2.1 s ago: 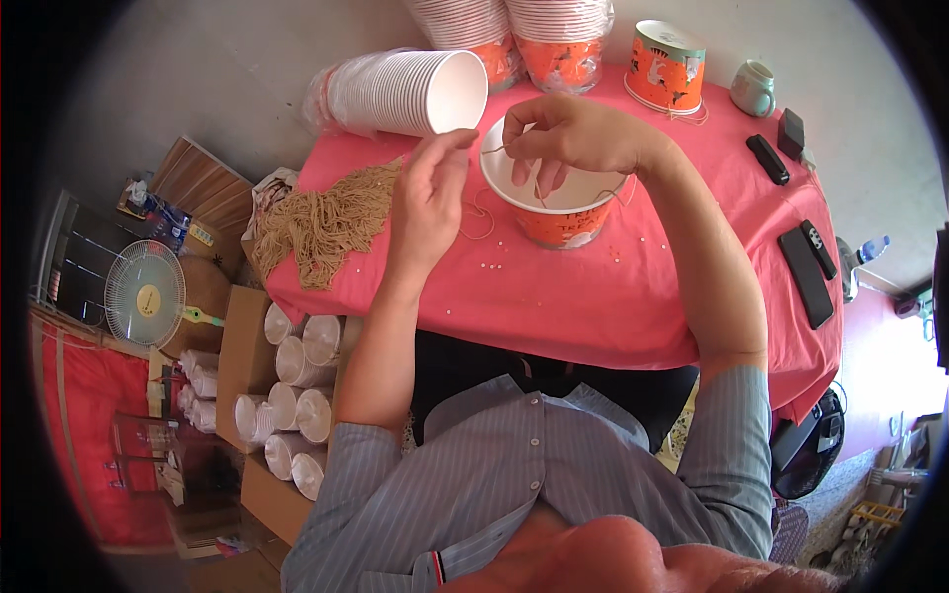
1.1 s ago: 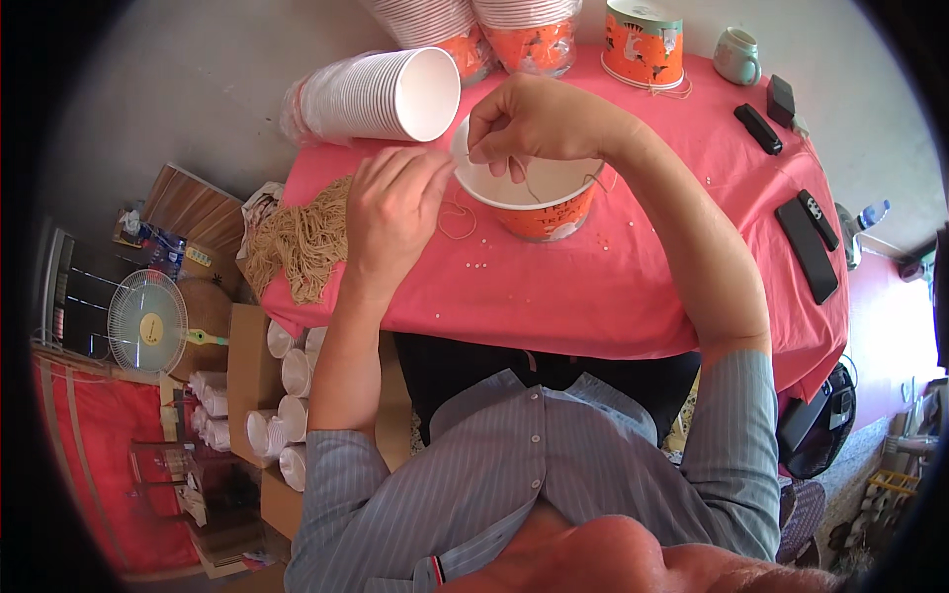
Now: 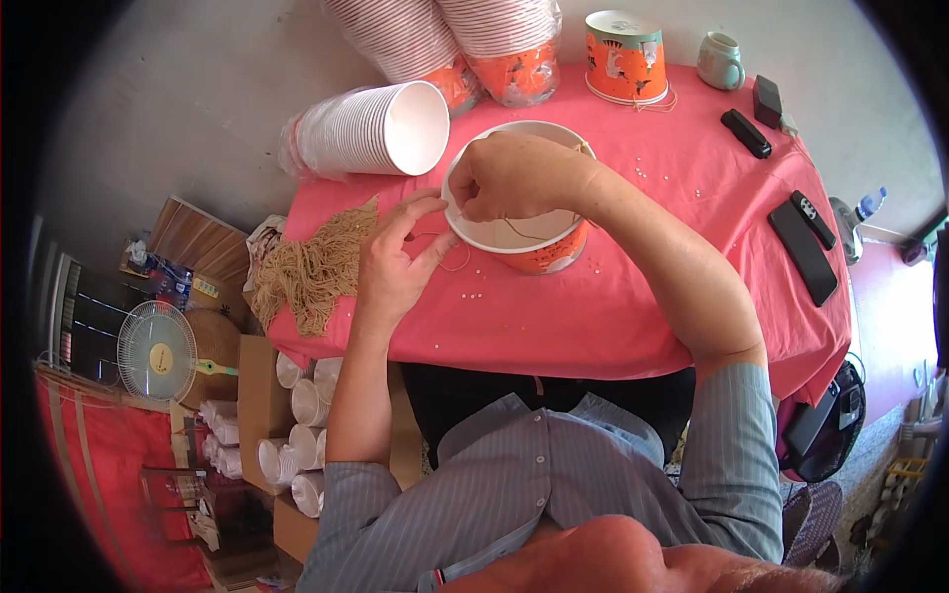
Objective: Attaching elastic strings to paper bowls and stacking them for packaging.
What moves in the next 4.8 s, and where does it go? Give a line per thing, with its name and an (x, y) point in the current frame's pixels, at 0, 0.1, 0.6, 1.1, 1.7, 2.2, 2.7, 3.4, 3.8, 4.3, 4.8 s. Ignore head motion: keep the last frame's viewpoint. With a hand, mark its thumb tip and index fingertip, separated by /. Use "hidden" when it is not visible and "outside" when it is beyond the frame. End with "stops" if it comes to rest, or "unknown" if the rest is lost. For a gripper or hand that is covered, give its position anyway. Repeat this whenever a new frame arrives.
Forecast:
orange printed paper bowl: (525, 212) (525, 212) (527, 213) (526, 214) (527, 210) (526, 210) (527, 189) stops
tan elastic string: (519, 233) (520, 233) (517, 237) (520, 234) (522, 231) (511, 234) (468, 193) (499, 170) (466, 150) (475, 145) (477, 130)
left hand: (455, 238)/(441, 202) (456, 236)/(443, 202) (459, 236)/(443, 199) (461, 234)/(447, 209) (461, 232)/(449, 207) (452, 225)/(448, 206) (365, 183)/(363, 177) (449, 169)/(459, 170) (455, 154)/(462, 163) (460, 147)/(468, 164) (459, 128)/(466, 145)
right hand: (479, 209)/(479, 210) (480, 210)/(480, 211) (478, 211)/(478, 212) (486, 209)/(482, 209) (487, 214)/(481, 212) (480, 213)/(477, 214) (482, 186)/(460, 175) (445, 140)/(441, 151) (470, 140)/(448, 132) (490, 95)/(486, 85) (491, 138)/(494, 139)

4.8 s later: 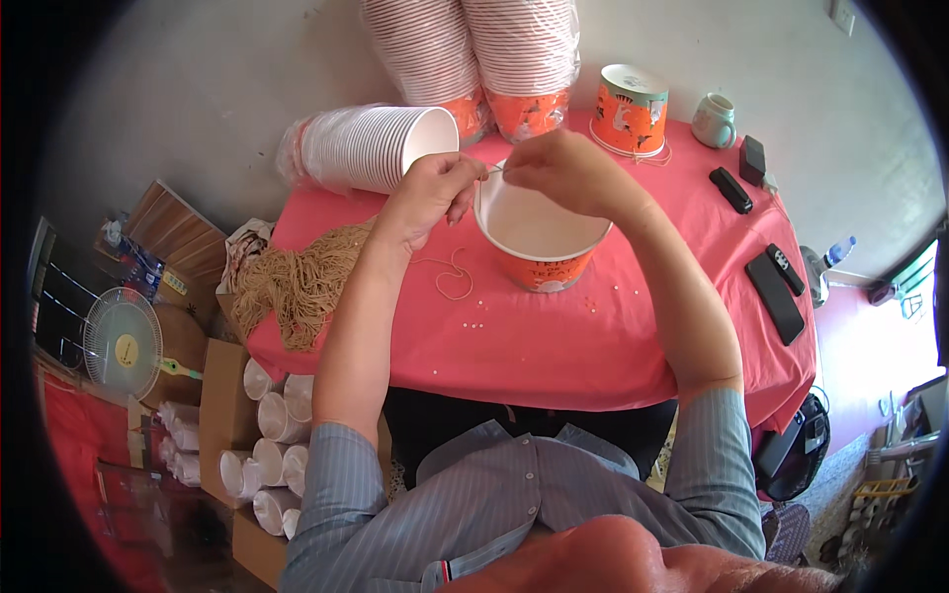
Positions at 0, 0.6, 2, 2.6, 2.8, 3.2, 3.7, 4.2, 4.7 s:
tan elastic string: (500, 168) (519, 147) (490, 175) (498, 185) (496, 181) (489, 178) (498, 177) (509, 187) (509, 190)
left hand: (483, 163)/(487, 181) (483, 167)/(487, 178) (471, 159)/(492, 174) (490, 174)/(505, 186) (483, 167)/(502, 178) (475, 164)/(497, 185) (479, 180)/(485, 207) (493, 193)/(493, 218) (498, 196)/(494, 215)
right hand: (514, 178)/(514, 178) (557, 131)/(559, 131) (504, 183)/(500, 178) (501, 160)/(494, 161) (504, 175)/(501, 175) (513, 168)/(510, 170) (506, 159)/(501, 159) (507, 167)/(502, 180) (511, 177)/(504, 184)

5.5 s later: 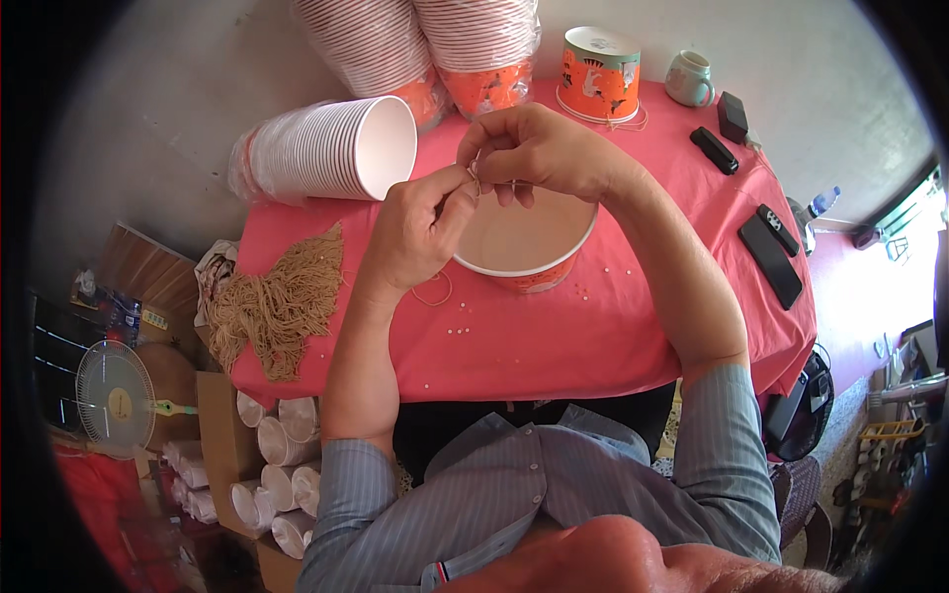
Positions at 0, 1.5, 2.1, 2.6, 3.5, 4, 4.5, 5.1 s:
orange printed paper bowl: (523, 219) (522, 224) (518, 218) (515, 213) (537, 196) (531, 196) stops
tan elastic string: (477, 179) (468, 186) (484, 176) (483, 164) (494, 173) (486, 173) (466, 163) (456, 160)
left hand: (467, 188)/(464, 206) (433, 156)/(446, 153) (419, 155)/(431, 149) (474, 178)/(474, 159) (452, 161)/(460, 159) (445, 157)/(455, 149) (452, 164)/(459, 149) (451, 174)/(451, 166)
right hand: (482, 172)/(470, 173) (486, 180)/(467, 172) (503, 159)/(481, 151) (494, 158)/(477, 150) (526, 113)/(514, 91) (479, 137)/(473, 141) (479, 138)/(479, 145) (473, 140)/(473, 140)

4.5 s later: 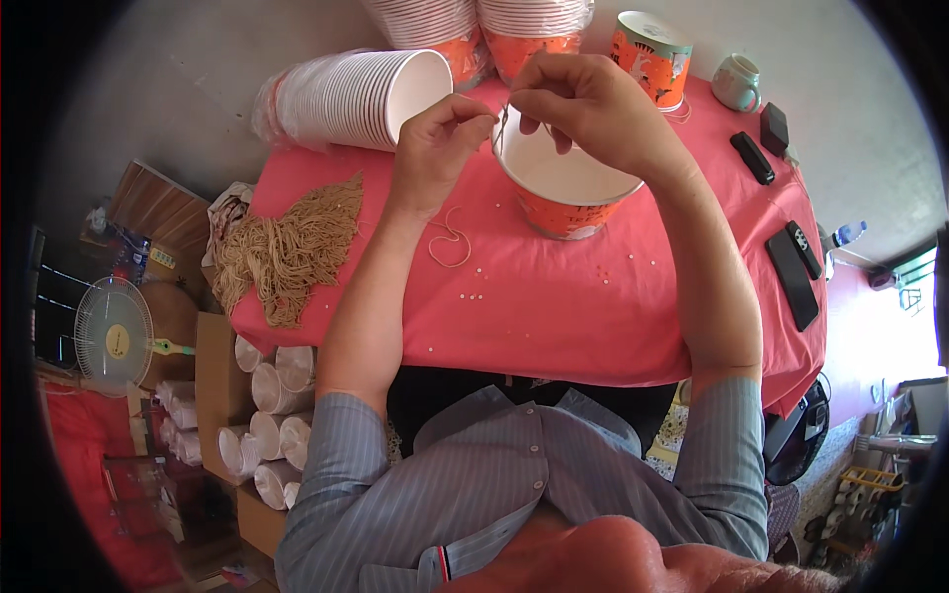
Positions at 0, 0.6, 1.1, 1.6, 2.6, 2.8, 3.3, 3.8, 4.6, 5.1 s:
orange printed paper bowl: (568, 166) (560, 166) (554, 166) (540, 169) (536, 144) (540, 141) (552, 131) (672, 25) (657, 45) (652, 62)
tan elastic string: (503, 123) (495, 119) (509, 110) (511, 119) (545, 169) (536, 169) (616, 114) (676, 77) (661, 101) (656, 112)
left hand: (487, 123)/(497, 109) (486, 133)/(486, 125) (492, 155)/(492, 153) (496, 153)/(497, 152) (509, 144)/(510, 131) (506, 131)/(504, 118) (451, 108)/(459, 101) (471, 127)/(479, 117) (476, 140)/(487, 129) (474, 143)/(486, 132)
right hand: (522, 98)/(520, 106) (515, 99)/(514, 100) (523, 75)/(523, 78) (526, 82)/(517, 87) (607, 218)/(605, 204) (585, 232)/(568, 204) (628, 152)/(645, 135) (722, 8)/(726, 29) (703, 21)/(712, 41) (691, 29)/(695, 49)

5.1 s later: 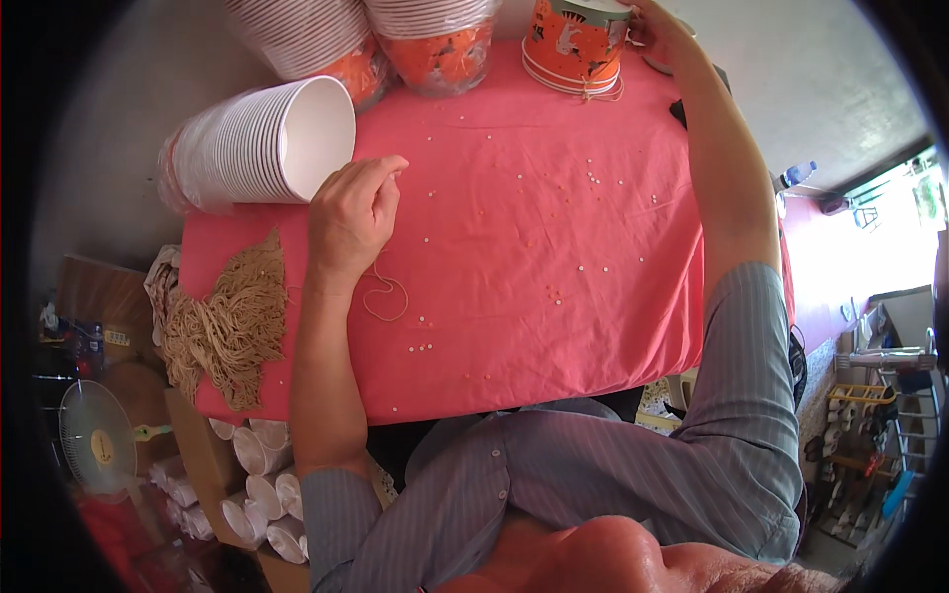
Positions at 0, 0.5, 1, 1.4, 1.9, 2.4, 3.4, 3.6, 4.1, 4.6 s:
orange printed paper bowl: (317, 135) (317, 135) (317, 135) (314, 119) (323, 124) (429, 125) (440, 123) stops
tan elastic string: (385, 294) (385, 294) (385, 294) (385, 294) (385, 294) (385, 294) (382, 304) (380, 312) (426, 300) (454, 267)
left hand: (387, 177)/(397, 163) (385, 173)/(395, 160) (260, 150)/(257, 141) (284, 151)/(273, 139) (296, 148)/(279, 133) (266, 151)/(252, 139) (275, 147)/(259, 140) (338, 154)/(353, 144) (449, 211)/(450, 200) (444, 211)/(442, 202)
right hand: outside/(623, 18) (611, 1)/(614, 19) (397, 83)/(401, 78) (303, 179)/(312, 168) (323, 173)/(342, 165) (471, 134)/(466, 121) (415, 260)/(415, 252) (442, 233)/(441, 232) (473, 205)/(468, 210) (467, 213)/(460, 214)

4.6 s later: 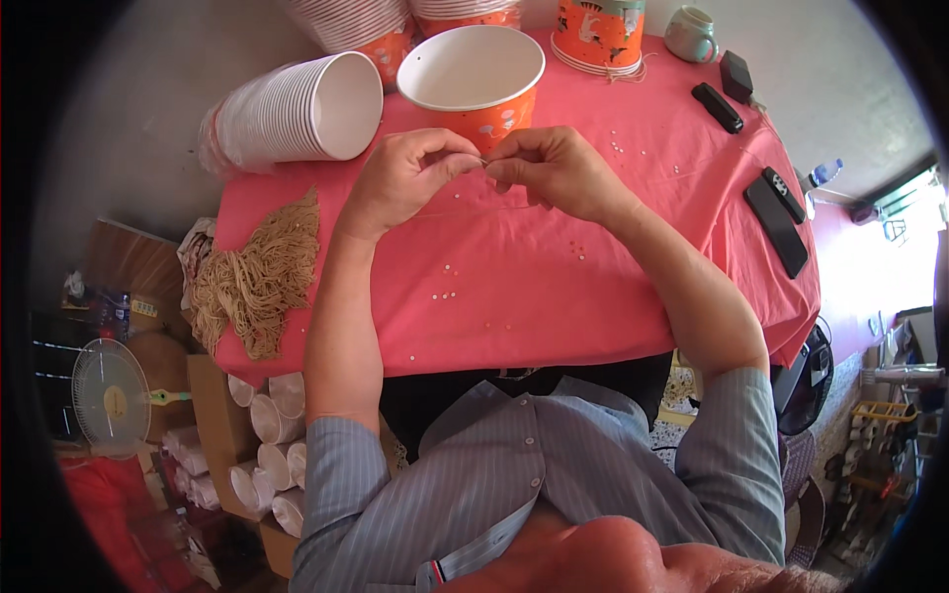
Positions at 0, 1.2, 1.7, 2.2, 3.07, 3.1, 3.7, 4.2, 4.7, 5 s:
orange printed paper bowl: (473, 86) (460, 89) (464, 97) (466, 97) (466, 100) (465, 100) (460, 104) (456, 121) (468, 113) (458, 96)
tan elastic string: (482, 209) (507, 191) (521, 186) (525, 184) (522, 185) (521, 185) (518, 187) (502, 195) (514, 203) (549, 212)
left hand: (475, 162)/(474, 155) (481, 113)/(466, 102) (479, 122)/(460, 114) (487, 124)/(472, 118) (495, 136)/(485, 127) (495, 136)/(485, 127) (494, 122)/(489, 109) (493, 109)/(506, 102) (478, 86)/(481, 78) (499, 164)/(511, 152)
right hand: (496, 165)/(491, 168) (543, 104)/(539, 109) (526, 117)/(528, 121) (529, 119)/(527, 117) (532, 129)/(531, 124) (532, 128)/(532, 123) (526, 125)/(523, 119) (519, 126)/(520, 121) (524, 112)/(516, 119) (511, 121)/(501, 140)

